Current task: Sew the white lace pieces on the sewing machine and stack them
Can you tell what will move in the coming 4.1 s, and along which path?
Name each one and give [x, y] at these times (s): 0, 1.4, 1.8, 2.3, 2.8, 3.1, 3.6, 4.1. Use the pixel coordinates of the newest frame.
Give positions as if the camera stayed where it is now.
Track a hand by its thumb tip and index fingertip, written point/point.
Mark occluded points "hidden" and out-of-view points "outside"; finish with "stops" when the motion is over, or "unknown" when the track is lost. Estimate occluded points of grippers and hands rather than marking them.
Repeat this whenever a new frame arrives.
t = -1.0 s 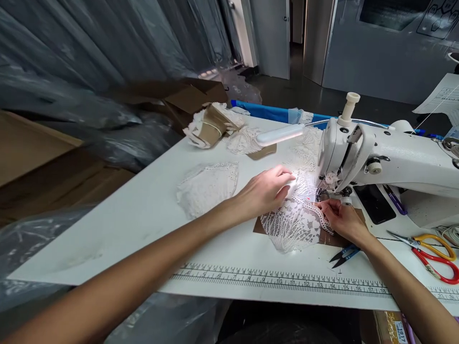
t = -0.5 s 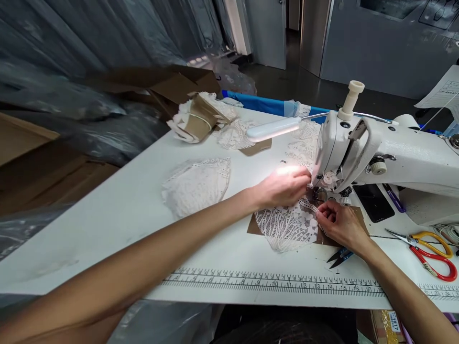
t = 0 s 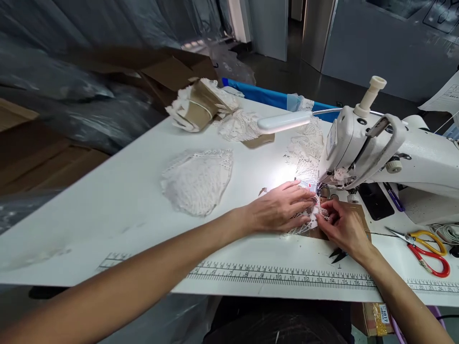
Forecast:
white patterned lace piece: [296, 212] [301, 210] [301, 210] [298, 209] [298, 209] [296, 208] [298, 204] [298, 203]
left hand: [310, 217]/[313, 207] [311, 216]/[314, 218] [312, 216]/[313, 218] [311, 214]/[313, 210] [314, 216]/[312, 209] [311, 210]/[310, 204] [311, 204]/[313, 199] [310, 203]/[314, 199]
right hand: [319, 215]/[319, 211] [326, 215]/[314, 203] [328, 219]/[314, 211] [324, 224]/[311, 218] [325, 224]/[312, 218] [322, 223]/[310, 215] [321, 222]/[309, 208] [321, 221]/[309, 208]

